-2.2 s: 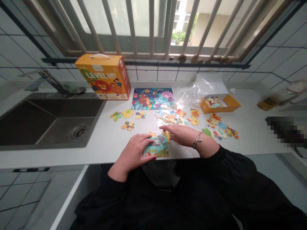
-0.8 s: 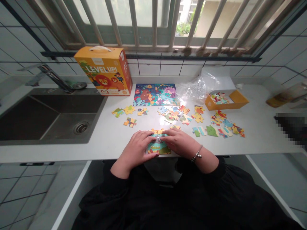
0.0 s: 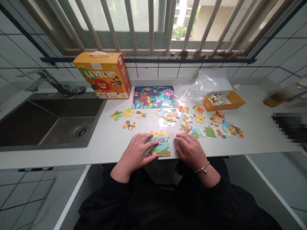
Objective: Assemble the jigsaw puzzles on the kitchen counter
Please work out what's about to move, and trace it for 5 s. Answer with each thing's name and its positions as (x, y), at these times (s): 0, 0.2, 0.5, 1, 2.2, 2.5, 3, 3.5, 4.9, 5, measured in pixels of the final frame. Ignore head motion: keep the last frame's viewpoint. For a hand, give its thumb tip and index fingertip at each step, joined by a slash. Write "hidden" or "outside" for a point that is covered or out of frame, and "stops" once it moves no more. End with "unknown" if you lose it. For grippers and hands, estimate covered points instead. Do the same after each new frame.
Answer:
orange and dark blue puzzle piece: (129, 125) (129, 125) (129, 125) (128, 126) (130, 129) (129, 128) (125, 129) stops
left hand: (157, 155)/(159, 143) (156, 152)/(157, 140) (133, 131)/(126, 124) (131, 130)/(127, 124) (131, 131)/(130, 124) (131, 130)/(127, 121) (130, 130)/(121, 128) (128, 129)/(122, 128) (140, 111)/(140, 113) (142, 112)/(141, 115)
right hand: (177, 144)/(174, 140) (178, 144)/(175, 142) (178, 143)/(176, 142) (178, 143)/(177, 143) (179, 145)/(178, 145) (181, 147)/(178, 146) (183, 149)/(179, 148) (183, 150)/(180, 148) (175, 120)/(174, 115) (175, 120)/(174, 115)

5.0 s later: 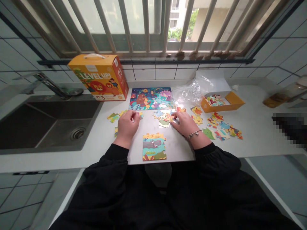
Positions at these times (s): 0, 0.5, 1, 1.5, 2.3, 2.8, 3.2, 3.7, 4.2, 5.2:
orange animal puzzle piece: (166, 119) (162, 120) (161, 120) (164, 120) (151, 128) (152, 127) (153, 128) (156, 129) (156, 129) (157, 131)
left hand: (137, 115)/(137, 118) (139, 116)/(139, 120) (142, 118)/(140, 122) (143, 119)/(141, 123) (151, 125)/(146, 122) (153, 131)/(151, 125) (152, 126)/(153, 126) (154, 131)/(154, 129) (155, 133)/(155, 129) (154, 133)/(155, 132)
right hand: (172, 122)/(171, 117) (169, 122)/(167, 118) (159, 124)/(161, 116) (165, 117)/(166, 114) (160, 126)/(158, 126) (158, 128)/(157, 125) (157, 130)/(155, 126) (159, 131)/(157, 130) (159, 130)/(158, 130) (161, 132)/(159, 133)

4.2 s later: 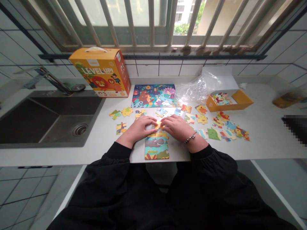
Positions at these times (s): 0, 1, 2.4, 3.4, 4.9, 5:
left hand: (157, 131)/(158, 127) (157, 131)/(158, 130) (151, 125)/(154, 124) (153, 122)/(146, 129) (152, 116)/(146, 121) (156, 117)/(151, 122)
right hand: (162, 128)/(160, 128) (164, 130)/(162, 131) (179, 117)/(178, 119) (182, 111)/(179, 122) (179, 112)/(178, 123) (179, 112)/(178, 123)

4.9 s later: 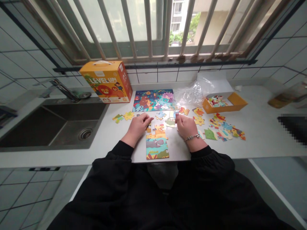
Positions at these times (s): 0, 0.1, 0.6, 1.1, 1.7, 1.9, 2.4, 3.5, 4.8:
left hand: (151, 119)/(147, 124) (156, 120)/(151, 124) (156, 120)/(151, 125) (156, 122)/(152, 122) (169, 135)/(163, 136) (168, 136)/(163, 138) (163, 133)/(159, 136) (143, 122)/(139, 128) (143, 122)/(139, 128)
right hand: (176, 114)/(177, 124) (176, 115)/(176, 125) (175, 115)/(176, 125) (175, 115)/(176, 125) (174, 116)/(176, 125) (174, 116)/(176, 125) (174, 116)/(176, 125) (172, 119)/(175, 126) (172, 119)/(175, 127)

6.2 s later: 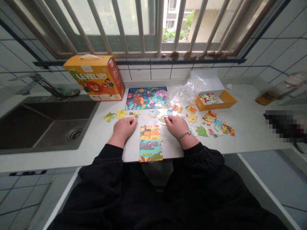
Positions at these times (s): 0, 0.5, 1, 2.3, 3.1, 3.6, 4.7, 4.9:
red and green leaf puzzle piece: hidden (177, 127) (177, 127) (173, 131) (170, 130) stops
green and white puzzle piece: (163, 121) (163, 121) (163, 121) (163, 121) (162, 118) (162, 117) (146, 121) (146, 121)
left hand: (136, 120)/(132, 127) (136, 121)/(132, 127) (136, 121)/(132, 127) (136, 121)/(132, 127) (136, 118)/(132, 125) (152, 112)/(145, 120) (145, 118)/(145, 117) (145, 119)/(145, 118)
right hand: (165, 118)/(169, 125) (189, 107)/(182, 112) (176, 131)/(182, 126) (179, 131)/(177, 128) (161, 123)/(159, 116) (161, 111)/(162, 111) (159, 112)/(161, 115) (159, 112)/(161, 115)

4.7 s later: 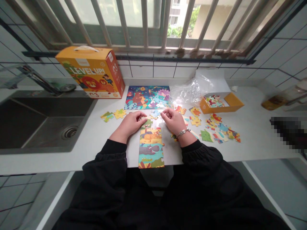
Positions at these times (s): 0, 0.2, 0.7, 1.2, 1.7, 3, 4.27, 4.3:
pale green patterned puzzle piece: (184, 120) (184, 120) (184, 120) (184, 120) (184, 120) (154, 123) (153, 126) (153, 126)
left hand: (146, 120)/(146, 118) (146, 120)/(146, 119) (146, 122)/(144, 120) (148, 124)/(145, 122) (149, 124)/(145, 123) (148, 124)/(146, 124) stops
right hand: (161, 114)/(163, 117) (161, 114)/(163, 116) (161, 114)/(163, 117) (189, 107)/(187, 112) (179, 124)/(184, 116) (153, 121)/(153, 118) (155, 120)/(153, 119) (155, 120)/(153, 117)

